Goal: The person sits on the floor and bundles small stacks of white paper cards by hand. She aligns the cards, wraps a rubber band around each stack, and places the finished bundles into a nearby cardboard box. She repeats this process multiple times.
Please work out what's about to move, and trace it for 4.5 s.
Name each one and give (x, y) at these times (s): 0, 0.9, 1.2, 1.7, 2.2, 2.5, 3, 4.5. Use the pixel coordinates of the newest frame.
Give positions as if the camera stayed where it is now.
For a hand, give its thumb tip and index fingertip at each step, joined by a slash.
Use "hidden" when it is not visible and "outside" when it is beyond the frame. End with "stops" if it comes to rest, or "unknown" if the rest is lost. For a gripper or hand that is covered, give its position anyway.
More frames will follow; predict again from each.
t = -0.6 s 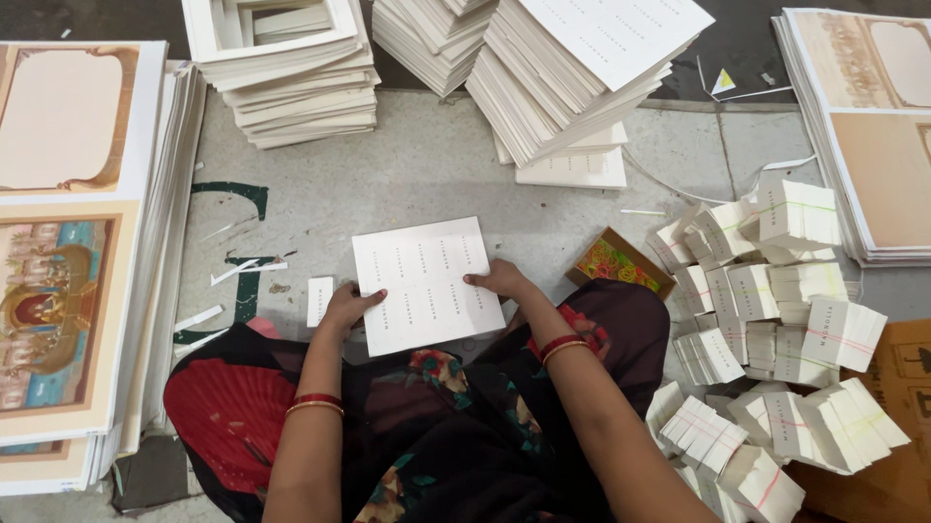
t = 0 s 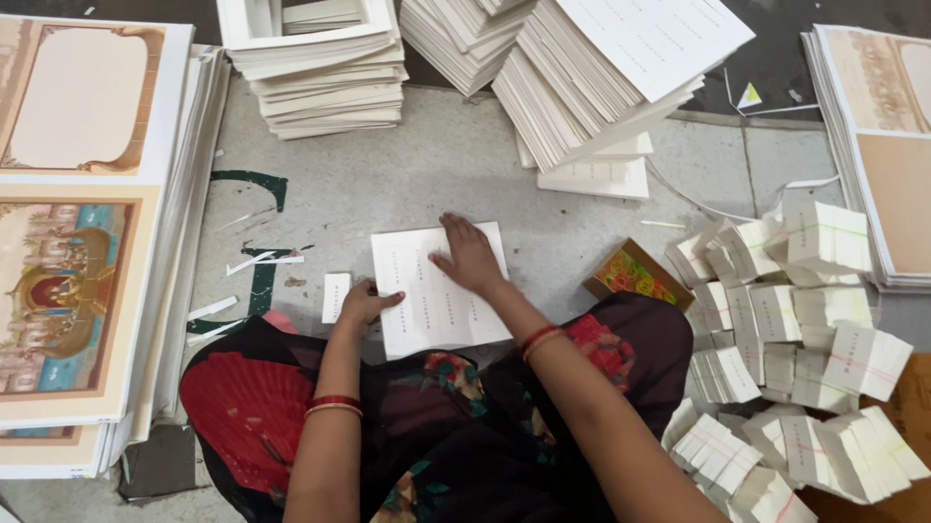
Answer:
stack of white printed card sheets: (441, 289) (434, 279) (436, 281) (436, 280) (437, 284) (437, 284) (438, 305) (467, 288)
left hand: (407, 294)/(388, 285) (395, 262)/(387, 263) (390, 259)/(375, 245) (391, 257)/(369, 241) (394, 261)/(371, 242) (395, 261)/(371, 240) (394, 282)/(343, 239) (409, 243)/(399, 218)
right hand: (427, 256)/(442, 215) (375, 237)/(397, 233) (399, 249)/(393, 235) (397, 254)/(391, 229) (397, 246)/(388, 224) (409, 234)/(402, 199) (461, 362)/(449, 346) (493, 234)/(494, 213)

